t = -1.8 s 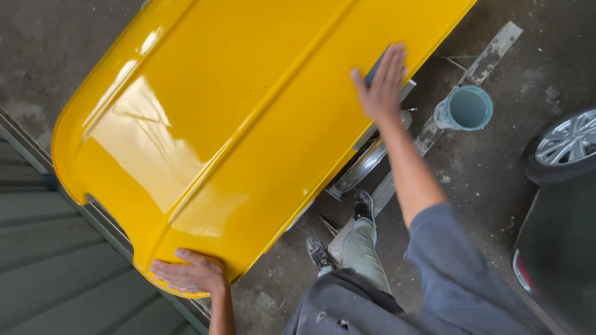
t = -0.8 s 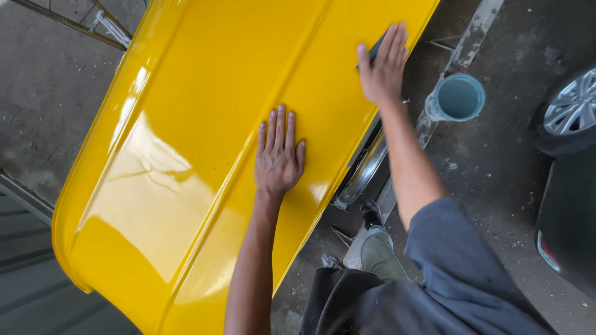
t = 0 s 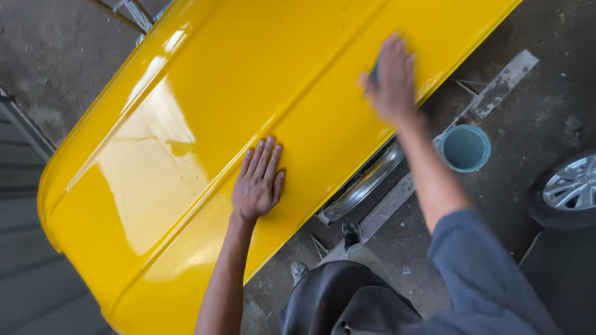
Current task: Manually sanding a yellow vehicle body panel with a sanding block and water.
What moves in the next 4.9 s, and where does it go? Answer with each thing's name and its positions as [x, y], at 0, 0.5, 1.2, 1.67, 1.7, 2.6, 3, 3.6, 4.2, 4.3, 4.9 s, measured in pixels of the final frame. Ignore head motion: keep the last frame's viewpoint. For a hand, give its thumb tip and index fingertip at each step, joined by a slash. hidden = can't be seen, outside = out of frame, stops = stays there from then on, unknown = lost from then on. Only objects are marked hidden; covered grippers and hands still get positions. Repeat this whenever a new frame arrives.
dark blue-gray sandpaper pad: [383, 72] [354, 74] [288, 199] [295, 213] [297, 213] [299, 199] [240, 266] [277, 250] [234, 286] [229, 290] [284, 248]
left hand: [282, 172]/[276, 144] [275, 169]/[272, 146] [245, 213]/[229, 206] [317, 219]/[291, 228] [318, 217]/[292, 226] [311, 190]/[281, 210] [235, 246]/[224, 278] [268, 231]/[252, 268] [226, 268]/[215, 304] [219, 271]/[210, 306] [266, 235]/[256, 271]
right hand: [362, 79]/[387, 44] [336, 79]/[351, 44] [294, 202]/[281, 173] [304, 206]/[303, 198] [304, 205]/[305, 197] [262, 166]/[246, 160] [263, 175]/[244, 164] [268, 167]/[258, 158] [277, 166]/[268, 156] [279, 162]/[270, 155] [275, 167]/[268, 158]

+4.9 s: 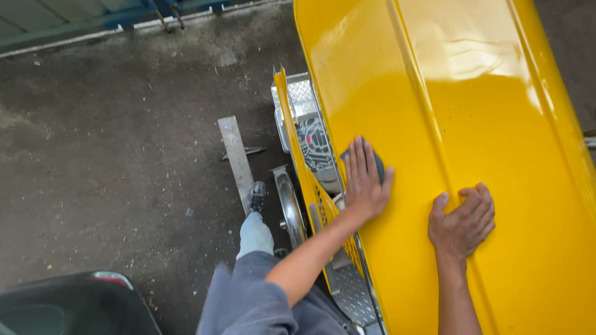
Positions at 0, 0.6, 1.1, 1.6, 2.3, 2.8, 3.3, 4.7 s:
dark blue-gray sandpaper pad: [365, 164] [346, 87] [330, 49] [318, 23] [351, 81] [362, 83] [387, 32] [335, 14]
left hand: [386, 155]/[360, 129] [365, 89]/[340, 65] [348, 46]/[319, 25] [339, 23]/outside [377, 93]/[359, 57] [381, 97]/[372, 60] [405, 41]/[392, 4] [358, 21]/outside
right hand: [448, 195]/[465, 195] [454, 199]/[470, 196] [452, 200]/[469, 201] [449, 204]/[466, 203] [454, 203]/[470, 204] [454, 204]/[471, 201] [458, 208]/[478, 203] [470, 214]/[489, 208]

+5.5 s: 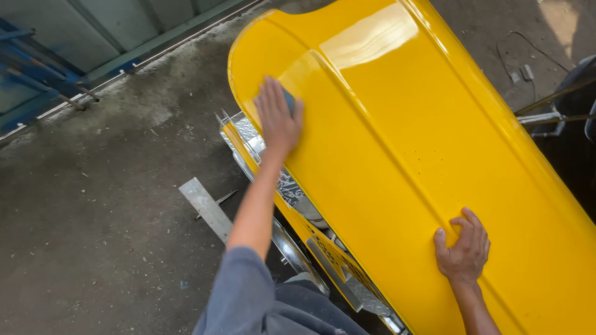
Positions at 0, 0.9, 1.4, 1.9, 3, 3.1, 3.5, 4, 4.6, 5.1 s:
dark blue-gray sandpaper pad: [282, 102] [276, 143] [254, 113] [259, 117] [314, 139] [296, 98] [291, 107] [251, 104] [293, 120] [321, 136]
left hand: [299, 101]/[272, 80] [296, 142]/[267, 123] [280, 113]/[248, 97] [287, 119]/[254, 105] [329, 150]/[316, 118] [313, 107]/[296, 76] [308, 117]/[288, 88] [272, 101]/[240, 83] [316, 124]/[289, 101] [343, 142]/[321, 114]
right hand: [442, 230]/[455, 222] [345, 189]/[348, 155] [338, 181]/[342, 150] [338, 182]/[344, 151] [356, 166]/[351, 149] [358, 167]/[354, 151] [357, 166]/[352, 152] [358, 164]/[355, 151] [354, 159]/[356, 145] [360, 159]/[362, 145]

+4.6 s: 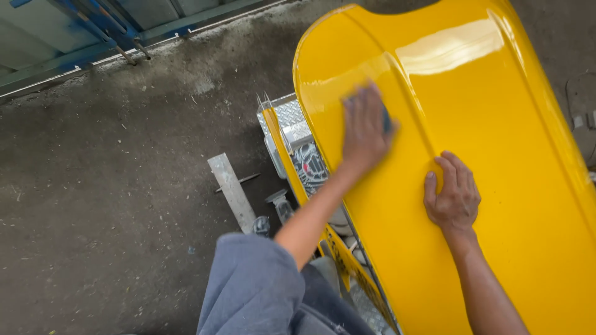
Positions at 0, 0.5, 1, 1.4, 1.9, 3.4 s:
dark blue-gray sandpaper pad: [373, 114] [400, 137] [406, 139] [369, 156] [363, 148] [346, 70]
left hand: [396, 124]/[375, 92] [423, 149]/[408, 114] [425, 154]/[415, 116] [392, 166]/[371, 136] [382, 151]/[359, 124] [365, 70]/[345, 47]
right hand: [432, 170]/[439, 155] [440, 171]/[446, 157] [444, 172]/[449, 157] [442, 167]/[448, 152] [440, 168]/[448, 153] [447, 176]/[455, 161]

